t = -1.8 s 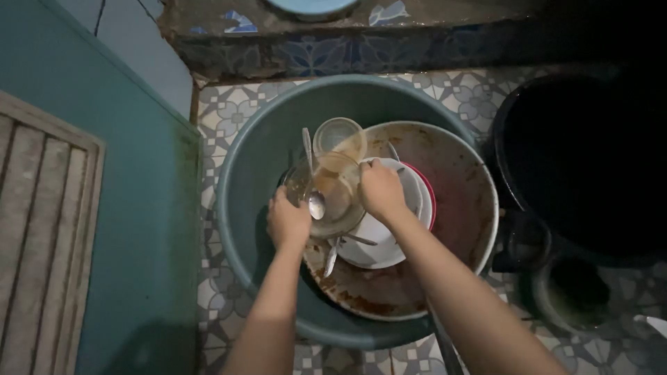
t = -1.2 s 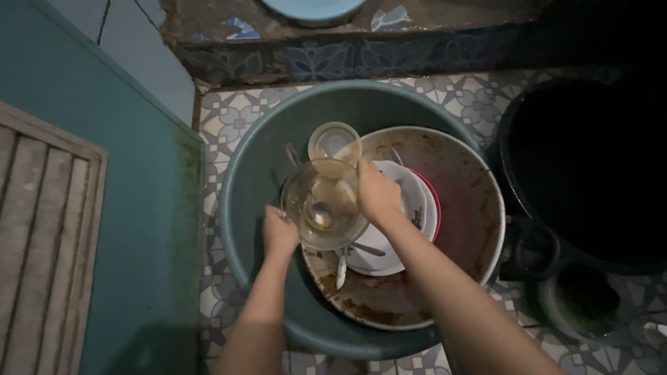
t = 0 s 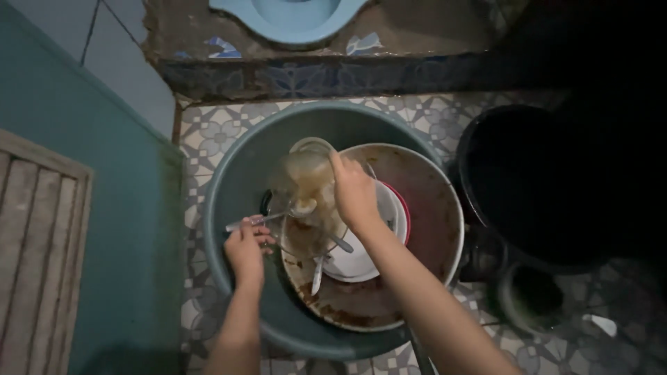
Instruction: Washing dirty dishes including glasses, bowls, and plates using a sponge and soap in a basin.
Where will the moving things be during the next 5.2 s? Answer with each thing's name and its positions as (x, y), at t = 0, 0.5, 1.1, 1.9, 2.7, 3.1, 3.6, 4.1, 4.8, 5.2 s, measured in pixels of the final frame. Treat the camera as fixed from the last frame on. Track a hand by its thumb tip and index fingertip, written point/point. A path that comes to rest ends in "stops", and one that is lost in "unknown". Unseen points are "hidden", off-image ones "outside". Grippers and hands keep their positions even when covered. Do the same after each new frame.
clear glass bowl: (310, 191) (334, 155) (328, 182) (377, 180) (369, 193) (375, 196) (350, 189) (354, 190) (413, 187) (448, 196)
metal spoon: (270, 217) (284, 234) (273, 230) stops
left hand: (245, 220)/(261, 219) (265, 239)/(278, 241) (263, 181)/(281, 178) (332, 167)/(334, 166) (330, 173)/(324, 178) (362, 172)/(353, 157) (353, 187)/(366, 154) (340, 191)/(354, 153) (388, 191)/(402, 149) (422, 201)/(447, 153)
right hand: (339, 179)/(332, 154) (380, 150)/(380, 131) (373, 174)/(367, 160) (504, 185)/(490, 182) (536, 182)/(521, 184) (420, 146)/(394, 148) (487, 163)/(469, 168) (450, 188)/(449, 184) (573, 247)/(570, 256) (568, 276)/(568, 282)

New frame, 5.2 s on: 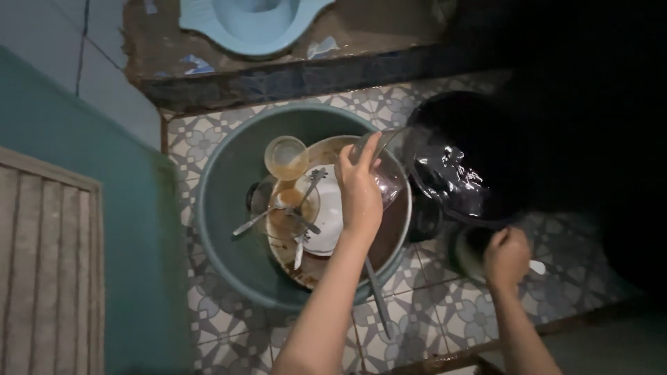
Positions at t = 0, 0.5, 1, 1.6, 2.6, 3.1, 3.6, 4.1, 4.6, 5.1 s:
clear glass bowl: (385, 170) (423, 174) (418, 175) (416, 175) (395, 177) (389, 178) (381, 177) (383, 178) (378, 176) (365, 178)
small round soap container: (484, 254) (486, 253) (490, 256) (461, 257) (456, 259) stops
dark green sponge: (479, 244) (479, 244) (479, 244) (479, 244) (447, 256) (459, 253) (454, 255) (460, 255) stops
left hand: (367, 176)/(379, 136) (396, 170)/(407, 140) (393, 167)/(403, 140) (392, 163)/(399, 137) (368, 163)/(372, 141) (360, 165)/(362, 145) (350, 165)/(352, 145) (352, 165)/(350, 148) (346, 165)/(341, 148) (329, 169)/(327, 153)
right hand: (502, 231)/(504, 236) (469, 258)/(467, 254) (468, 272)/(464, 261) (447, 286)/(438, 273) (443, 244)/(446, 249) (435, 266)/(441, 240) (439, 251)/(442, 248) (438, 255)/(444, 252) (441, 260)/(439, 241) (439, 255)/(447, 244)

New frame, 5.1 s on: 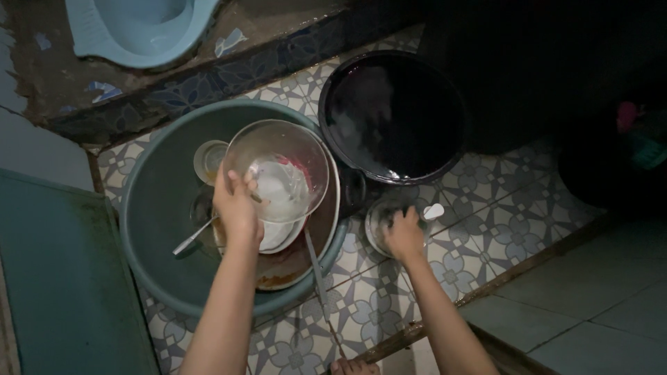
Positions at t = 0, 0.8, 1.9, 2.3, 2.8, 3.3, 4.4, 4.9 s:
clear glass bowl: (276, 171) (282, 172) (274, 170) (280, 172) (283, 165) (265, 170) (289, 166) (277, 174)
dark green sponge: (395, 221) (397, 219) (400, 221) (374, 168) (255, 159) (245, 193) (254, 161) (234, 174)
left hand: (233, 171)/(230, 155) (238, 172)/(239, 156) (225, 176)/(232, 161) (238, 176)/(236, 160) (226, 176)/(237, 158) (212, 182)/(225, 161) (227, 182)/(244, 163) (219, 193)/(240, 173)
right hand: (388, 226)/(394, 214) (391, 239)/(391, 214) (400, 222)/(400, 221) (361, 165)/(373, 160) (256, 169)/(259, 139) (252, 194)/(243, 169) (269, 171)/(265, 150) (238, 181)/(240, 155)

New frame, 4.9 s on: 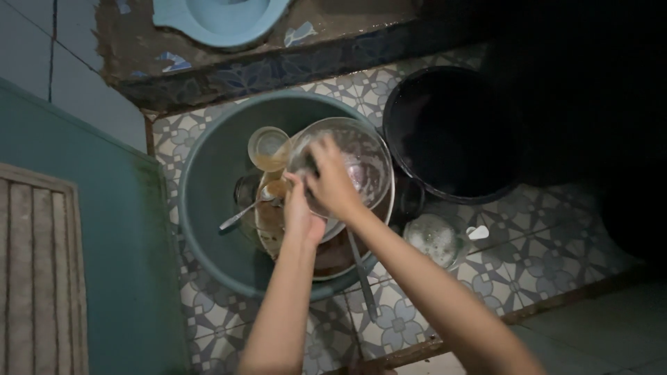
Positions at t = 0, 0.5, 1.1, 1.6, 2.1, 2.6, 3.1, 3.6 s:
clear glass bowl: (340, 167) (347, 170) (341, 170) (338, 169) (331, 169) (331, 164) (327, 165) (326, 162)
dark green sponge: (308, 158) (330, 150) (314, 158) (308, 157) (293, 157) (274, 173) (287, 161) (298, 161)
left hand: (285, 174)/(303, 159) (289, 174)/(302, 157) (287, 173)/(299, 154) (285, 175)/(293, 158) (275, 180)/(286, 162) (279, 178)/(292, 162) (269, 178)/(283, 160) (264, 174)/(275, 148)
right hand: (309, 166)/(317, 142) (324, 142)/(334, 136) (322, 147)/(331, 142) (315, 153)/(321, 144) (300, 166)/(299, 148) (281, 177)/(277, 151) (290, 175)/(288, 144) (299, 156)/(305, 127)

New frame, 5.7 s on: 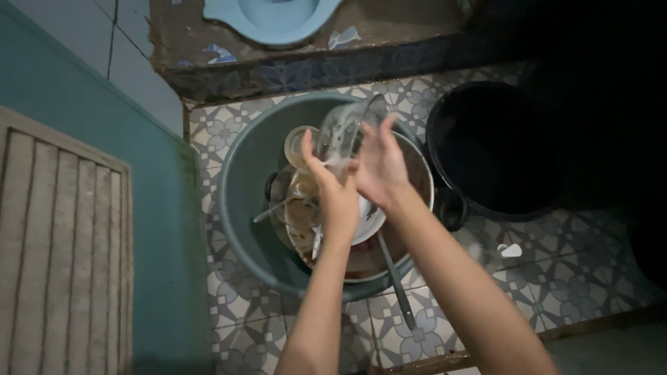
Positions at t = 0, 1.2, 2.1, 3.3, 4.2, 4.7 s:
clear glass bowl: (350, 138) (323, 148) (330, 156) (314, 163) (323, 165) (326, 171)
dark green sponge: (349, 141) (325, 133) (319, 186) (297, 167) (346, 106) (349, 111)
left hand: (359, 167)/(315, 129) (311, 160)/(329, 165) (275, 160)/(298, 147) (269, 165)/(287, 155) (266, 162)/(276, 167) (274, 164)/(289, 166)
right hand: (381, 125)/(359, 122) (310, 143)/(316, 132) (316, 196)/(315, 186) (298, 169)/(286, 149) (348, 103)/(344, 97) (347, 113)/(346, 106)

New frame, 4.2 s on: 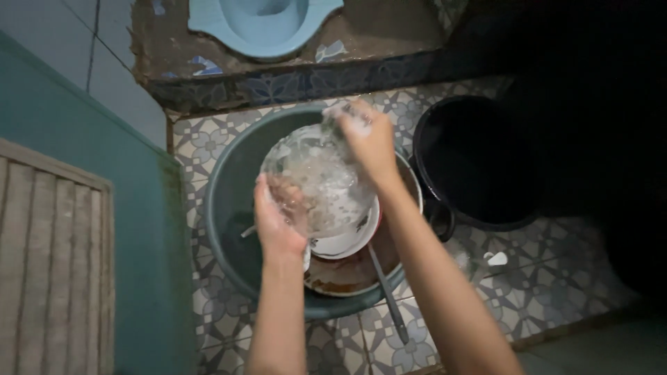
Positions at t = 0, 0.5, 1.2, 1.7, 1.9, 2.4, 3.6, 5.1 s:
clear glass bowl: (318, 180) (321, 187) (320, 181) (332, 185) (336, 180) (333, 178) (320, 174) (331, 167)
dark green sponge: (340, 123) (342, 128) (361, 151) (364, 181) (357, 191) (335, 206) (339, 158) (294, 152)
left hand: (260, 179)/(271, 184) (268, 181)/(284, 183) (268, 185)/(282, 175) (279, 184)/(295, 173) (281, 179)/(300, 170) (274, 168)/(313, 165) (257, 189)/(286, 166) (260, 175)/(281, 153)
right hand: (341, 120)/(338, 114) (340, 129)/(340, 123) (364, 136)/(356, 131) (388, 165)/(350, 154) (373, 169)/(355, 160) (331, 226)/(332, 208) (334, 188)/(324, 170) (302, 169)/(295, 138)

